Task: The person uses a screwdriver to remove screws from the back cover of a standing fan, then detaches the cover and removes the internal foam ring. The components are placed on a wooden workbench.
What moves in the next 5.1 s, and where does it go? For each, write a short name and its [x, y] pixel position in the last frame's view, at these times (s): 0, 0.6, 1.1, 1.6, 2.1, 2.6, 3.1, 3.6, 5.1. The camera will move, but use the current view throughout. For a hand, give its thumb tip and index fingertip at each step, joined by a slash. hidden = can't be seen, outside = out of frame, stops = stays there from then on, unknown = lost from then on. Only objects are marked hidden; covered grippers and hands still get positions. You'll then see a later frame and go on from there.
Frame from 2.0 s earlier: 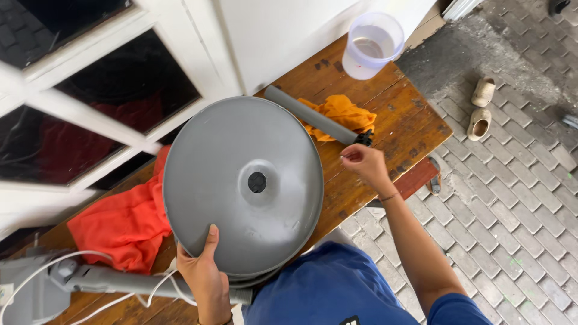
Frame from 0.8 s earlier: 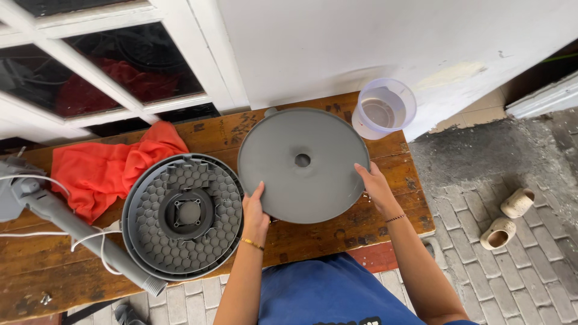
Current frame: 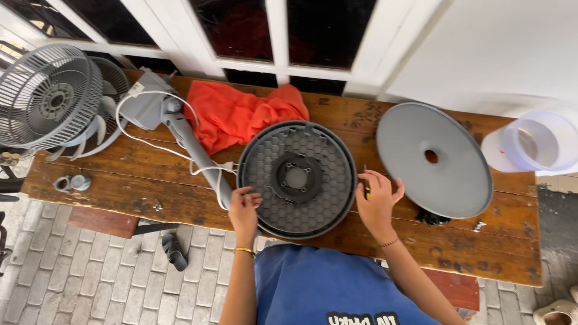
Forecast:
round grey honeycomb fan base: [296, 180] [302, 180] [293, 168] [305, 171] [310, 177] [300, 180] stops
black foam ring: [295, 177] [299, 175] [288, 166] [267, 169] [220, 166] [249, 176] [345, 202] [379, 209] [389, 213]
left hand: [248, 193]/[251, 189] [305, 194]/[285, 159] [310, 187]/[278, 136] [258, 172]/[265, 142] [177, 150]/[236, 138] [226, 178]/[260, 149] [328, 197]/[327, 145] [372, 185]/[369, 189] [275, 186]/[288, 184]
right hand: [359, 185]/[360, 177] [353, 193]/[365, 181] [321, 187]/[335, 166] [334, 179]/[354, 161] [355, 189]/[373, 178] [345, 191]/[353, 182] [364, 226]/[377, 202] [418, 220]/[408, 206] [395, 187]/[388, 194]

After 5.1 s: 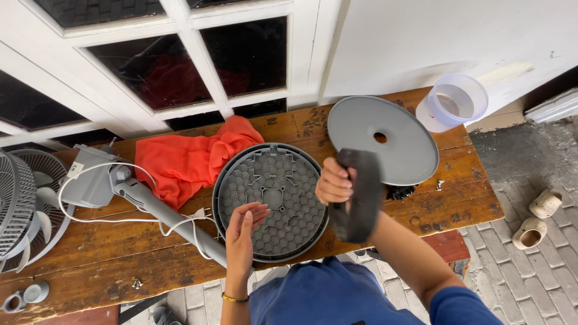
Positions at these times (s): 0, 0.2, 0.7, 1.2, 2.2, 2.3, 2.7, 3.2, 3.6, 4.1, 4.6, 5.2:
round grey honeycomb fan base: [272, 202] [272, 202] [272, 202] [272, 202] [272, 202] [277, 199] [274, 198] [281, 192] [281, 167] [295, 176] [299, 200] [299, 194]
black foam ring: [356, 195] [329, 209] [348, 245] [373, 228] [289, 197] [269, 196] [247, 206] [241, 185] [274, 183] [307, 181] [343, 187] [444, 200]
left hand: [247, 212]/[259, 205] [235, 214]/[248, 208] [273, 202]/[285, 202] [298, 192]/[311, 194] [273, 187]/[272, 183] [252, 191]/[250, 191] [228, 202]/[226, 199] [215, 179]/[218, 172] [251, 177]/[252, 166] [304, 170]/[301, 161] [349, 170]/[347, 165] [457, 187]/[450, 180]
right hand: [352, 171]/[349, 179] [315, 185]/[323, 195] [340, 210]/[341, 219] [377, 194]/[369, 200] [337, 183]/[330, 179] [332, 191]/[339, 182] [320, 204]/[327, 201] [328, 218]/[323, 211] [335, 218]/[330, 206] [349, 219]/[343, 205] [347, 217]/[340, 208] [487, 195]/[488, 190]

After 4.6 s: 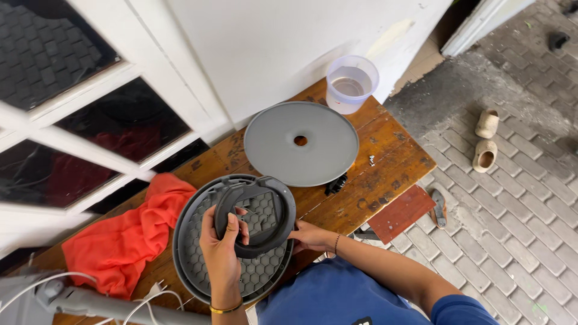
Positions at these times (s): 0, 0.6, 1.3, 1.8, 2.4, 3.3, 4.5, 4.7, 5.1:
round grey honeycomb fan base: [233, 242] [227, 238] [227, 238] [227, 238] [215, 252] [286, 128] [94, 212] stops
black foam ring: [256, 217] [363, 173] [367, 163] [371, 150] [371, 150] [371, 150] hidden hidden hidden
grey fan motor with pole and cord: [61, 298] [61, 298] [61, 298] [61, 298] [61, 298] [61, 298] [83, 237] [86, 244] [114, 253]
left hand: [232, 213]/[232, 206] [355, 166]/[349, 159] [357, 197]/[354, 190] [212, 267]/[207, 263] [161, 302]/[148, 296] [264, 170]/[239, 156] [111, 322]/[110, 308] [89, 323]/[90, 310] outside
right hand: [284, 234]/[278, 226] [385, 158]/[387, 150] [379, 143]/[383, 135] [288, 206]/[289, 198] [281, 228]/[283, 219] [338, 139]/[339, 144] [169, 276]/[157, 248] [175, 273]/[162, 247] [206, 245]/[193, 223]

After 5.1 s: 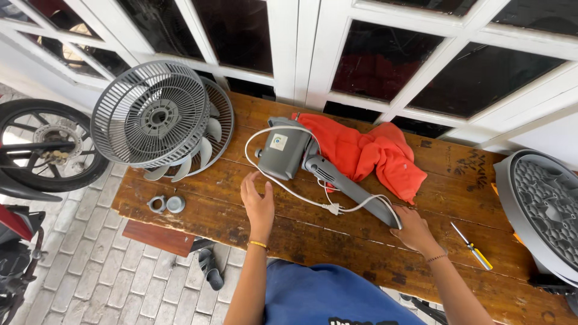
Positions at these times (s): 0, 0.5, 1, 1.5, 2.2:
grey fan motor with pole and cord: [314, 162] [318, 167] [323, 162] [328, 181] [327, 191]
left hand: [268, 183]/[258, 173] [279, 154]/[276, 146] [254, 179]/[259, 173] [272, 160]/[272, 154] [288, 186]/[275, 170]
right hand: [390, 232]/[392, 205] [336, 196]/[343, 175] [342, 182]/[351, 167] [357, 194]/[362, 180] [321, 190]/[327, 163]

